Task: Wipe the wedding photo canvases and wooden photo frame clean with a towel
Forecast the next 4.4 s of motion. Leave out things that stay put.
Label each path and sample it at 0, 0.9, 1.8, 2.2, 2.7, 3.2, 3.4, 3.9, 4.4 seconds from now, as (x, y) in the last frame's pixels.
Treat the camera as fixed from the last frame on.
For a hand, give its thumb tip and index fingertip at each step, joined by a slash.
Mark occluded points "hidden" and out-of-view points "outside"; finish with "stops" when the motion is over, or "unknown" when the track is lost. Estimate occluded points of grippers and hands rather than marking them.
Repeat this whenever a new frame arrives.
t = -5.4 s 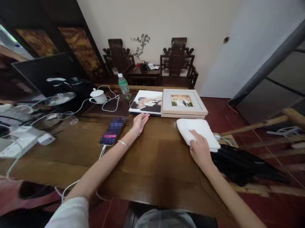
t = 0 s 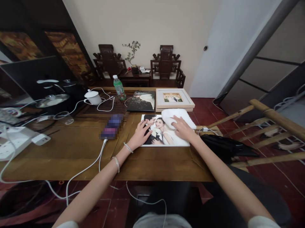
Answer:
folded white towel: (178, 119) (180, 120) (179, 119) (182, 134) (180, 126) (181, 131) (184, 148) (173, 117) (177, 149)
right hand: (179, 129)/(171, 126) (181, 130)/(175, 128) (182, 126)/(175, 126) (183, 148)/(176, 150) (182, 136)/(175, 135) (182, 144)/(175, 145) (185, 165)/(180, 169) (171, 127)/(163, 125) (171, 166)/(164, 167)

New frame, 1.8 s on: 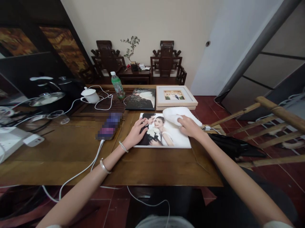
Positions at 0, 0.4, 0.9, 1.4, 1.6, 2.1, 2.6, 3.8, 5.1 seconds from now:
folded white towel: (182, 117) (184, 134) (182, 125) (184, 131) (187, 149) (174, 116) (180, 150) (172, 134) (168, 122)
right hand: (184, 125)/(176, 125) (186, 149)/(178, 151) (184, 136)/(176, 135) (185, 145)/(177, 146) (189, 167)/(183, 172) (173, 126)/(164, 124) (172, 169)/(166, 169) (170, 148)/(161, 147) (162, 135)/(155, 131)

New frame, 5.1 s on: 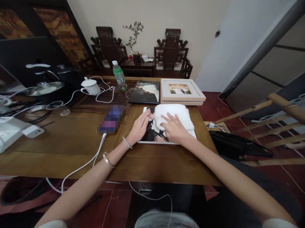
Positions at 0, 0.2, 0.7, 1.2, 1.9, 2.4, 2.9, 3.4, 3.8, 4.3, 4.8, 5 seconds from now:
folded white towel: (173, 118) (162, 127) (192, 127) (159, 109) (195, 146) (183, 112) (190, 140) (183, 110) (188, 139) (182, 112) (187, 136) (187, 138)
left hand: (149, 118)/(152, 111) (141, 113)/(147, 108) (154, 123)/(155, 116) (153, 123)/(156, 118) (153, 123)/(154, 116) stops
right hand: (166, 130)/(160, 127) (158, 143)/(151, 145) (192, 142)/(183, 142) (160, 116)/(154, 116) (199, 168)/(192, 172) (179, 120)/(176, 119) (189, 158)/(184, 159) (175, 116)/(177, 117) (187, 156)/(184, 158) (175, 118)/(177, 118) (186, 152)/(182, 154) (184, 152)/(181, 153)

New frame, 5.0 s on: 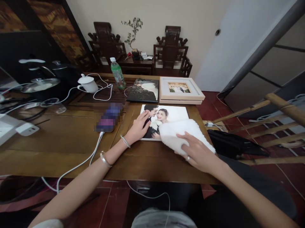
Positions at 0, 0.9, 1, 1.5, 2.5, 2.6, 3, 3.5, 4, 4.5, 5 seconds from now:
folded white towel: (186, 137) (180, 142) (179, 143) (169, 107) (162, 117) (160, 124) (185, 131) (156, 107) (188, 123) stops
left hand: (151, 122)/(152, 113) (149, 121)/(151, 113) (149, 121)/(151, 113) (148, 121)/(152, 112) (142, 113)/(146, 106) (139, 111)/(145, 106) (150, 122)/(153, 113) stops
right hand: (183, 151)/(180, 152) (173, 156)/(166, 152) (171, 156)/(164, 152) (164, 111)/(160, 111) (160, 129)/(150, 127) (158, 137)/(148, 139) (192, 147)/(177, 148) (155, 114)/(146, 113) (192, 136)/(180, 136) stops

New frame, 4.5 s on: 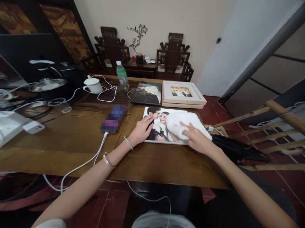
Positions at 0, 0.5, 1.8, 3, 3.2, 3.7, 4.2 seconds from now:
folded white towel: (188, 127) (189, 125) (192, 144) (187, 129) (183, 115) (188, 139) (178, 118)
right hand: (192, 139)/(181, 138) (192, 138)/(182, 137) (200, 164)/(189, 168) (192, 144)/(180, 143) (185, 124)/(175, 123) (192, 156)/(179, 157) (176, 128)/(168, 126)

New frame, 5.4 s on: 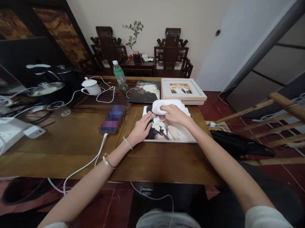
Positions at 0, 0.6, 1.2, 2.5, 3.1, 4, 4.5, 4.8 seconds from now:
folded white towel: (171, 108) (181, 140) (162, 121) (179, 110) (192, 140) (190, 139) (179, 112) (179, 119)
right hand: (166, 116)/(161, 116) (186, 157)/(168, 155) (162, 134)/(151, 135) (180, 118)/(173, 118) (199, 159)/(186, 161) (196, 157)/(183, 159) (179, 121)/(172, 122) (179, 130)/(169, 128)

